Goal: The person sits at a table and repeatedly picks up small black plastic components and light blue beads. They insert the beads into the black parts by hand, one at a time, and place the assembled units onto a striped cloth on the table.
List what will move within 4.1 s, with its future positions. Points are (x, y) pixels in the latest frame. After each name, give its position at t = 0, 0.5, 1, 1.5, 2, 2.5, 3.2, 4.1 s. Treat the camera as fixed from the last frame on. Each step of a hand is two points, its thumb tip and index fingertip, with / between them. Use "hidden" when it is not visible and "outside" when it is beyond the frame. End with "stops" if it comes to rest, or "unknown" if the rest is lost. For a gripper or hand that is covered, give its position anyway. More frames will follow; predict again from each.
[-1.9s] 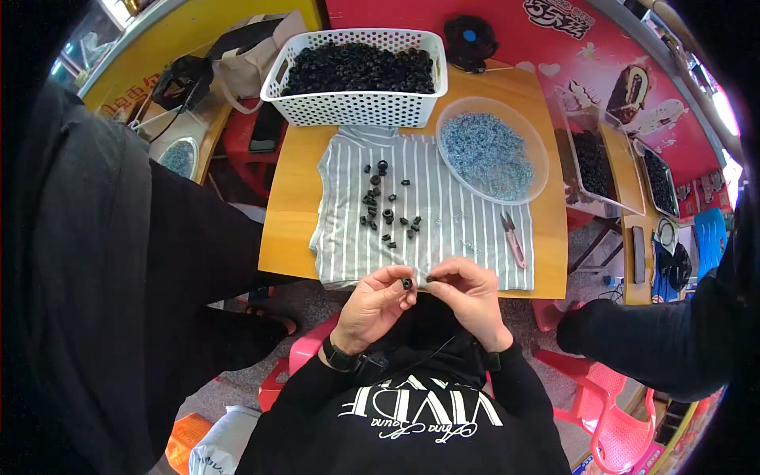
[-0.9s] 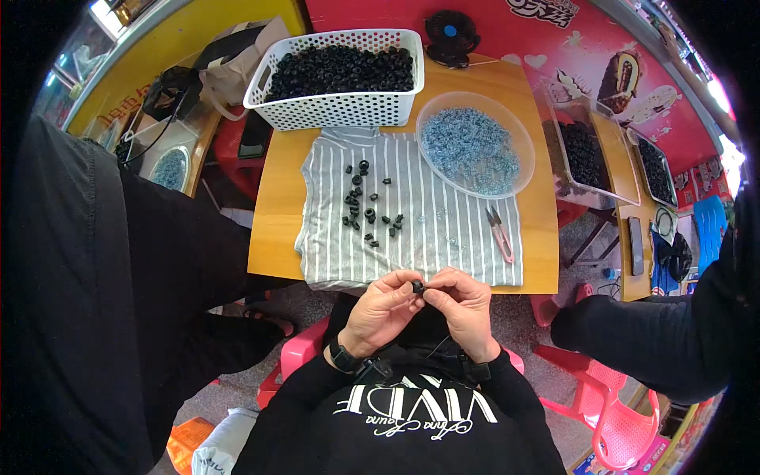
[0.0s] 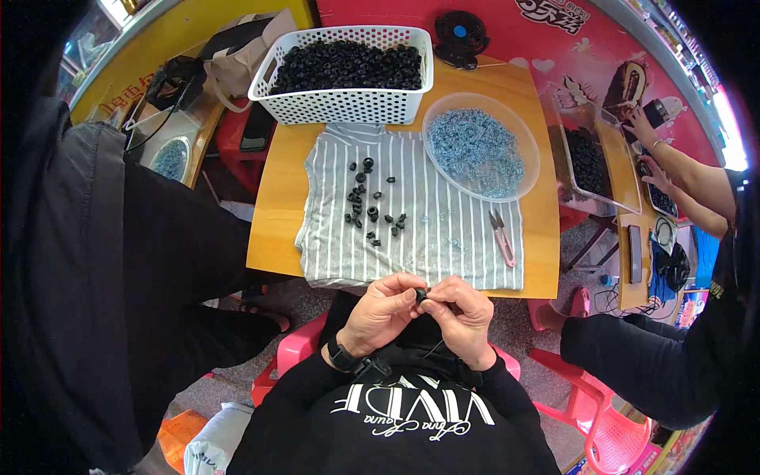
black plastic ring cap: (420, 296) (422, 302) (417, 325) hidden hidden hidden hidden hidden
left hand: (408, 292)/(419, 283) (414, 300)/(425, 286) (414, 319)/(429, 294) (418, 294)/(429, 264) (420, 267)/(436, 248) (423, 271)/(431, 248) (420, 300)/(435, 280) (371, 219)/(378, 203)
right hand: (423, 304)/(430, 302) (422, 312)/(427, 303) (417, 337)/(414, 322) (421, 304)/(422, 292) (427, 282)/(426, 259) (425, 282)/(427, 261) (421, 314)/(427, 299) (467, 266)/(473, 252)

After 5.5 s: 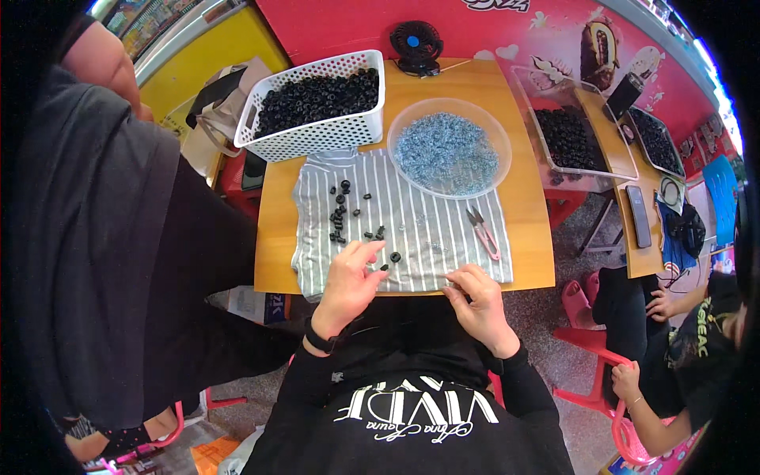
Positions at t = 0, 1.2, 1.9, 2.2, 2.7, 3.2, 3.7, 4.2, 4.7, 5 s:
black plastic ring cap: (395, 256) hidden (397, 274) (382, 277) (358, 280) (362, 281) (396, 274) (410, 276) stops
small black plastic insert: (384, 267) (384, 267) (384, 267) (384, 267) (384, 267) (403, 267) (424, 267) (427, 268) (417, 274) (417, 275)
left hand: (383, 273)/(385, 245) (399, 265)/(398, 259) (388, 275)/(396, 263) (393, 287)/(402, 279) (348, 284)/(361, 269) (354, 283)/(366, 272) (386, 274)/(402, 265) (400, 273)/(413, 265) stops
right hand: (447, 292)/(450, 281) (449, 260)/(451, 261) (408, 285)/(417, 281) (410, 310)/(409, 294) (414, 276)/(412, 269) (397, 272)/(397, 267) (430, 271)/(432, 266) (430, 274)/(433, 268) (419, 282)/(423, 275) (418, 284)/(423, 278)

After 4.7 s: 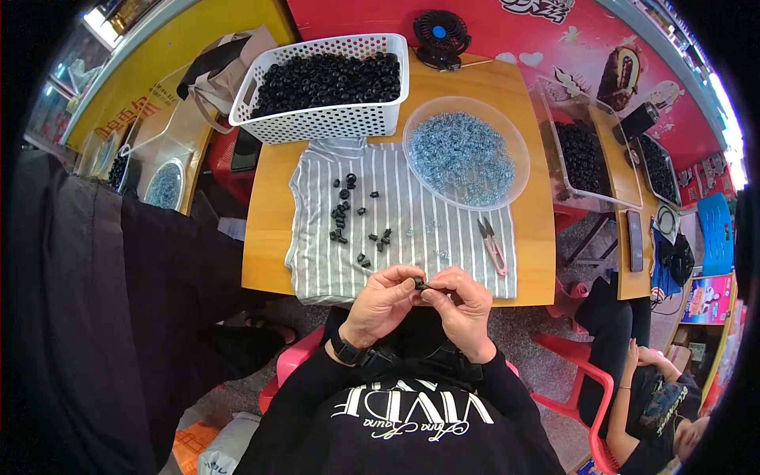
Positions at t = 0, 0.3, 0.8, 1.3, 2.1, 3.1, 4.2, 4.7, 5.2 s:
black plastic ring cap: (419, 284) (421, 285) (421, 284) (423, 286) (424, 289) (426, 293) (424, 309) hidden hidden
left hand: (409, 281)/(421, 272) (410, 281)/(422, 272) (410, 278)/(423, 273) (410, 282)/(422, 277) (416, 285)/(425, 278) (418, 291)/(424, 288) (416, 304)/(427, 277) (415, 273)/(425, 244) (422, 284)/(433, 259)
right hand: (424, 292)/(430, 286) (423, 294)/(430, 289) (422, 294)/(429, 289) (421, 296)/(428, 293) (422, 299)/(430, 295) (424, 303)/(434, 300) (415, 322)/(418, 294) (425, 282)/(422, 263) (422, 292)/(424, 274)

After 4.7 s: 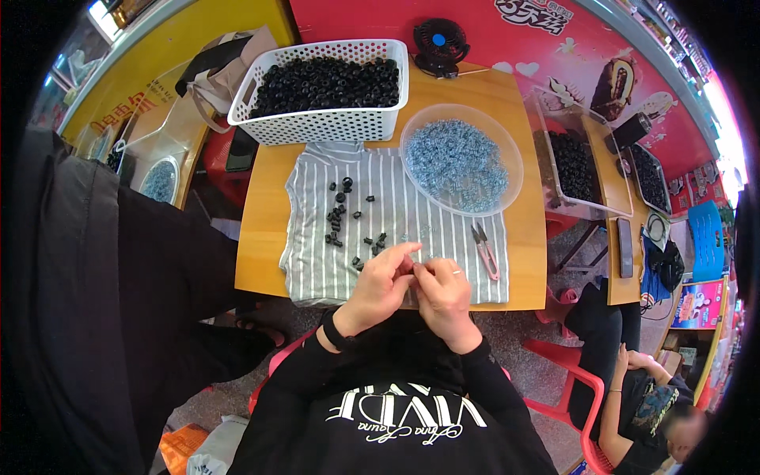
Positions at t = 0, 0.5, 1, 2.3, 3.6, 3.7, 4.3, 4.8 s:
black plastic ring cap: hidden hidden hidden (413, 295) (401, 305) (401, 305) (417, 301) hidden
left hand: (409, 278)/(420, 249) (417, 288)/(428, 264) (414, 287)/(427, 262) (405, 289)/(418, 276) (398, 303)/(403, 299) (398, 303)/(403, 299) (408, 301)/(418, 296) (409, 290)/(419, 286)
right hand: (419, 286)/(417, 268) (416, 296)/(418, 279) (417, 297)/(417, 277) (411, 307)/(422, 297) (405, 319)/(416, 315) (406, 320)/(416, 315) (415, 310)/(417, 312) (417, 303)/(429, 306)

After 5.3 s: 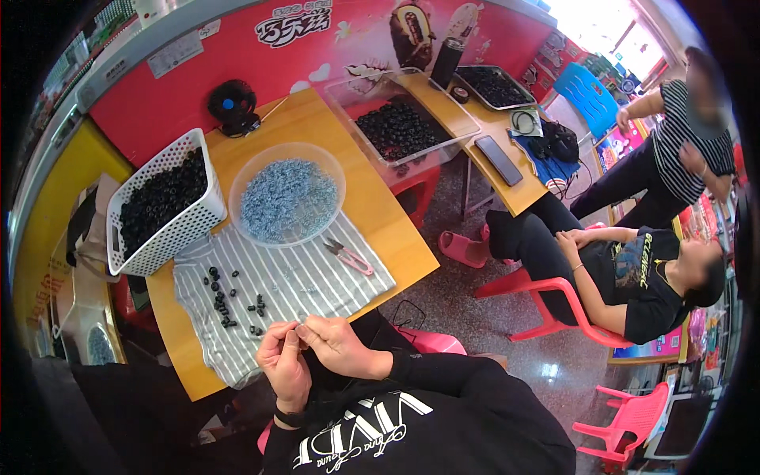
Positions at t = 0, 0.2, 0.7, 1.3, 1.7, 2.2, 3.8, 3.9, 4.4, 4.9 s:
black plastic ring cap: hidden hidden hidden (276, 335) (277, 347) (275, 353) (303, 329) (296, 327) (302, 329) (304, 328)
left hand: (293, 330)/(295, 326) (290, 331)/(293, 326) (286, 333)/(291, 328) (266, 335)/(275, 326) (266, 344)/(275, 337) (264, 351)/(275, 344) (291, 332)/(300, 322) (285, 330)/(294, 320) (290, 331)/(297, 321) (293, 331)/(300, 323)
right hand: (298, 330)/(311, 338) (296, 328)/(304, 340) (295, 338)/(304, 337) outside unknown

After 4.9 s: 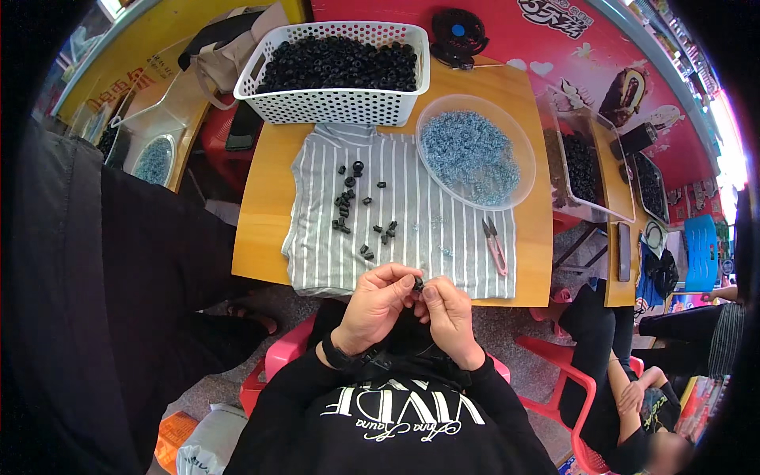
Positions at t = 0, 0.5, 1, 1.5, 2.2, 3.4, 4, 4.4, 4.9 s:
black plastic ring cap: (418, 283) (416, 285) (419, 284) (421, 294) (422, 283) hidden hidden hidden (409, 315)
left hand: (405, 277)/(416, 274) (410, 282)/(416, 278) (409, 280)/(418, 275) (415, 290)/(422, 262) (416, 282)/(429, 257) (407, 271)/(415, 264) (409, 269)/(412, 262) (398, 285)/(407, 243) (402, 314)/(417, 290)
right hand: (426, 286)/(420, 299) (418, 289)/(420, 298) (422, 289)/(422, 286) (416, 303)/(412, 278) (418, 295)/(420, 270) (415, 287)/(420, 266) (409, 291)/(415, 269) (403, 302)/(409, 272) (406, 331)/(413, 319)

